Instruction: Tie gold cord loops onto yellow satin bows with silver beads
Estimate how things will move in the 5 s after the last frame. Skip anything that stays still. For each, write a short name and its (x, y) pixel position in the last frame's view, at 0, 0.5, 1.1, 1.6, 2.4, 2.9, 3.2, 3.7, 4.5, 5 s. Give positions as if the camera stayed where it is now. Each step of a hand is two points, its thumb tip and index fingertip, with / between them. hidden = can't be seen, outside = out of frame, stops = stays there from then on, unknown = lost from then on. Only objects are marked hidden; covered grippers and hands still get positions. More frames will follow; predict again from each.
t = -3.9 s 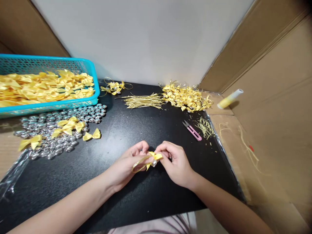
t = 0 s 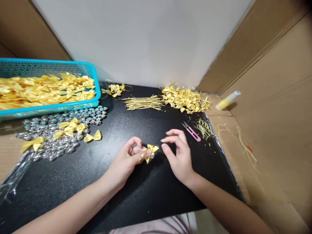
yellow satin bow with silver bead and gold cord: (151, 152) (155, 129) (158, 110) (152, 113) (149, 114) (149, 114) (148, 113) (146, 114) (147, 111) (152, 110)
left hand: (153, 149)/(140, 148) (151, 133)/(142, 136) (161, 114)/(144, 103) (161, 118)/(144, 105) (156, 116)/(141, 106) (154, 112)/(147, 106) (152, 110)/(145, 105) (152, 112)/(145, 106) (152, 111)/(141, 107) (155, 110)/(152, 101)
right hand: (163, 146)/(160, 145) (160, 132)/(159, 130) (161, 107)/(161, 104) (158, 108)/(157, 113) (156, 109)/(154, 112) (157, 108)/(154, 112) (153, 113)/(151, 110) (153, 111)/(152, 113) (199, 97)/(197, 98) (194, 85)/(191, 86)

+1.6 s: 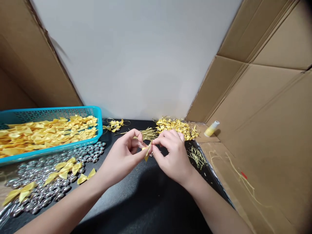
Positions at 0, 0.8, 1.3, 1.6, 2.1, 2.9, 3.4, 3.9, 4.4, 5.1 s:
yellow satin bow with silver bead and gold cord: (148, 150) (145, 150) (146, 149) (145, 149) (143, 149) (144, 148) (148, 148) (150, 150) (152, 153) (153, 160)
left hand: (155, 154)/(142, 144) (152, 151)/(139, 144) (150, 147)/(144, 141) (148, 146)/(142, 141) (148, 147)/(142, 142) (148, 146)/(139, 142) (150, 146)/(148, 138) (144, 151)/(149, 155) (144, 160)/(151, 163) (146, 163)/(151, 172)
right hand: (153, 144)/(152, 149) (151, 145)/(150, 148) (152, 143)/(150, 147) (149, 149)/(147, 146) (149, 146)/(148, 148) (181, 139)/(178, 140) (176, 130)/(175, 130) (162, 154)/(159, 156) (197, 133)/(196, 134) (155, 163)/(156, 163)

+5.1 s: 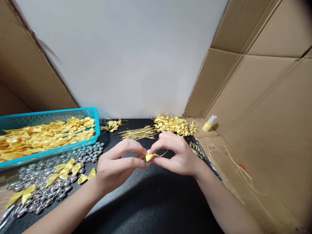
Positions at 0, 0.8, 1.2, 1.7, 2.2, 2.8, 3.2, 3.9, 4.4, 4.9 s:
yellow satin bow with silver bead and gold cord: (149, 156) (150, 155) (152, 159) (151, 161) (144, 161) (143, 157) (144, 157) (145, 155) (153, 153) (155, 151)
left hand: (142, 159)/(147, 168) (142, 157)/(149, 158) (144, 160)/(147, 164) (144, 160)/(145, 163) (146, 156)/(147, 161) (148, 147)/(144, 155) (149, 148)/(145, 155) (148, 147)/(143, 153) (150, 146)/(148, 149) (156, 151)/(153, 149)
right hand: (150, 158)/(152, 159) (153, 155)/(151, 158) (150, 156)/(155, 161) (154, 160)/(157, 163) (140, 164)/(153, 161) (140, 157)/(151, 157) (140, 158)/(150, 158) (144, 155)/(148, 153) (180, 122)/(177, 116) (167, 136)/(165, 134)

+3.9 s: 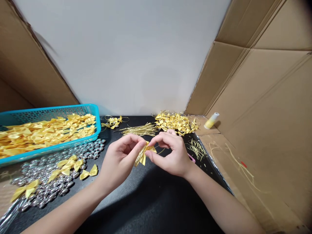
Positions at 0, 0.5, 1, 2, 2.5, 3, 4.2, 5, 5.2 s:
yellow satin bow with silver bead and gold cord: (146, 152) (154, 150) (156, 148) (151, 147) (155, 149) (151, 149) (150, 141) (157, 150) (158, 150)
left hand: (149, 144)/(144, 150) (151, 143)/(149, 146) (157, 148)/(154, 146) (154, 146)/(152, 145) (155, 148)/(152, 147) (152, 143)/(149, 147) (149, 143)/(145, 138) (155, 150)/(156, 144) (155, 150)/(156, 145)
right hand: (145, 152)/(149, 150) (182, 119)/(179, 113) (169, 133)/(167, 131) (176, 124)/(179, 127) (184, 118)/(185, 119) (173, 124)/(174, 126) (184, 117)/(183, 111) (196, 112)/(198, 115) (198, 111)/(200, 114)

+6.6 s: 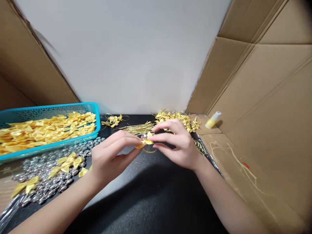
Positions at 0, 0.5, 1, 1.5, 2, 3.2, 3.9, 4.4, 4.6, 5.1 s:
yellow satin bow with silver bead and gold cord: (147, 140) (148, 144) (149, 144) (147, 143) (148, 138) (149, 144) (148, 142) (147, 148) (150, 146) (149, 149)
left hand: (142, 146)/(144, 148) (142, 152)/(143, 157) (139, 151)/(139, 157) (141, 148)/(141, 151) (145, 138)/(141, 143) (148, 145)/(147, 147) (146, 144)/(146, 146) (149, 147)/(148, 150) stops
right hand: (155, 143)/(150, 141) (153, 147)/(157, 149) (151, 139)/(155, 149) (152, 141)/(154, 149) (161, 133)/(156, 136) (152, 144)/(151, 143) (155, 142)/(151, 144) (153, 144)/(153, 148) (155, 141)/(157, 147) (154, 143)/(151, 147)

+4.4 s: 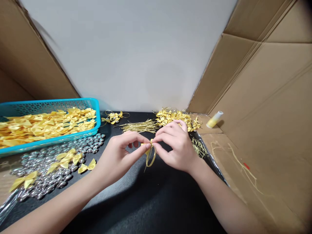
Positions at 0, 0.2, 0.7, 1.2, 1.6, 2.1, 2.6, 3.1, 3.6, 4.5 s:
right hand: (155, 142)/(155, 147) (156, 139)/(158, 145) (155, 141)/(153, 145) (156, 136)/(155, 139) (153, 141)/(153, 144) (157, 136)/(155, 138) (155, 137)/(154, 141) (155, 139)/(151, 141) (160, 133)/(159, 137) (155, 141)/(152, 143)

